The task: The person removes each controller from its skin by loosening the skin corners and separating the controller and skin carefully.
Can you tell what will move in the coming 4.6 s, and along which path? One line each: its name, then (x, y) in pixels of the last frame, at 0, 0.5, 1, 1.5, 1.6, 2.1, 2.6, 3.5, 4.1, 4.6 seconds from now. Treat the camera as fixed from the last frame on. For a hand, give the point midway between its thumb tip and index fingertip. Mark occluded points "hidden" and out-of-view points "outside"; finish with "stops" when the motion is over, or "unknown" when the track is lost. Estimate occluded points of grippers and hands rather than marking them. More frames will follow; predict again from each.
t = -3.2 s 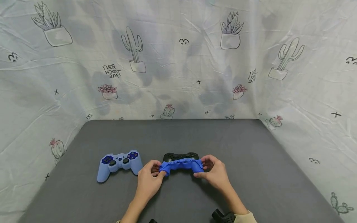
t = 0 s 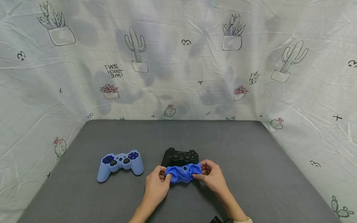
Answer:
right hand: (194, 174) (195, 173) (196, 170) (195, 171) (195, 169) (196, 170) (198, 171) (201, 168) (202, 171) (203, 169)

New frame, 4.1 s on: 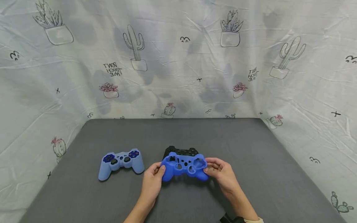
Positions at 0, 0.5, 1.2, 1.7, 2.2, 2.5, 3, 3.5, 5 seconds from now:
bright blue silicone controller skin: (185, 167) (187, 167) (187, 167) (187, 167) (185, 166) (187, 165) (198, 166) (213, 156) (225, 143)
left hand: (163, 167) (166, 168) (164, 166) (165, 167) (163, 167) (166, 165) (177, 164) (193, 159) (208, 143)
right hand: (202, 167) (204, 165) (203, 167) (202, 166) (202, 168) (204, 167) (214, 169) (230, 159) (238, 144)

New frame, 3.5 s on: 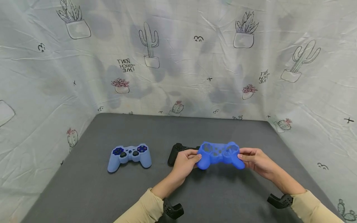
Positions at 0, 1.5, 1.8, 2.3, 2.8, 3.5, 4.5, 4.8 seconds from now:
bright blue silicone controller skin: (220, 154) (231, 143) stops
black game controller: (181, 149) (181, 149) (181, 149) (181, 149) (181, 149) (187, 155) stops
left hand: (201, 156) (215, 142) (211, 146) (212, 141) (208, 138) (177, 147) (165, 153) (164, 155)
right hand: (237, 157) (245, 144) (241, 144) (243, 145) (248, 143) (243, 150) (219, 158) (216, 158)

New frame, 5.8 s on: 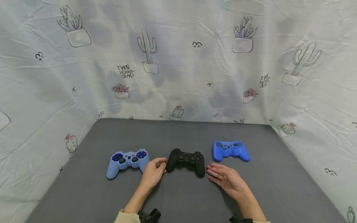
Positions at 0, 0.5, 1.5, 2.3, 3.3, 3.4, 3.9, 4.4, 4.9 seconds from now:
black game controller: (186, 159) (187, 159) (190, 163) (190, 164) (193, 142) (192, 143) stops
left hand: (164, 163) (165, 164) (168, 166) (175, 167) (179, 145) (178, 146) (175, 148) (153, 150) (113, 148)
right hand: (211, 167) (208, 168) (207, 171) (206, 172) (208, 143) (207, 144) (204, 146) (195, 152) (174, 157)

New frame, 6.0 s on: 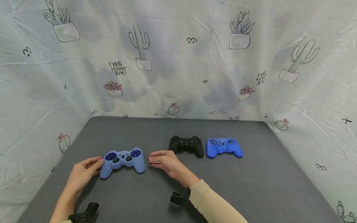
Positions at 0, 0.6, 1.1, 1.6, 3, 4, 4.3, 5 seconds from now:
dark blue controller with pale blue skin: (123, 159) (123, 161) (123, 161) (127, 160) (184, 168) stops
left hand: (100, 160) (101, 163) (101, 163) (107, 161) (166, 164) (167, 167) stops
right hand: (147, 159) (145, 159) (140, 163) (145, 163) (200, 172) (198, 166) (195, 167) (193, 168)

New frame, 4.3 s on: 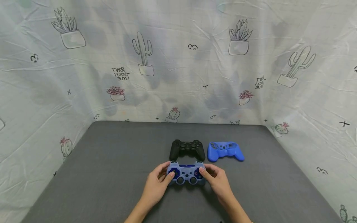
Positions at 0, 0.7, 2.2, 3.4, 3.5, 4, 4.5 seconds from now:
left hand: (170, 168) (171, 169) (181, 181) (182, 178) stops
right hand: (198, 168) (195, 169) (189, 180) (205, 169) (206, 170) (208, 177) (207, 178)

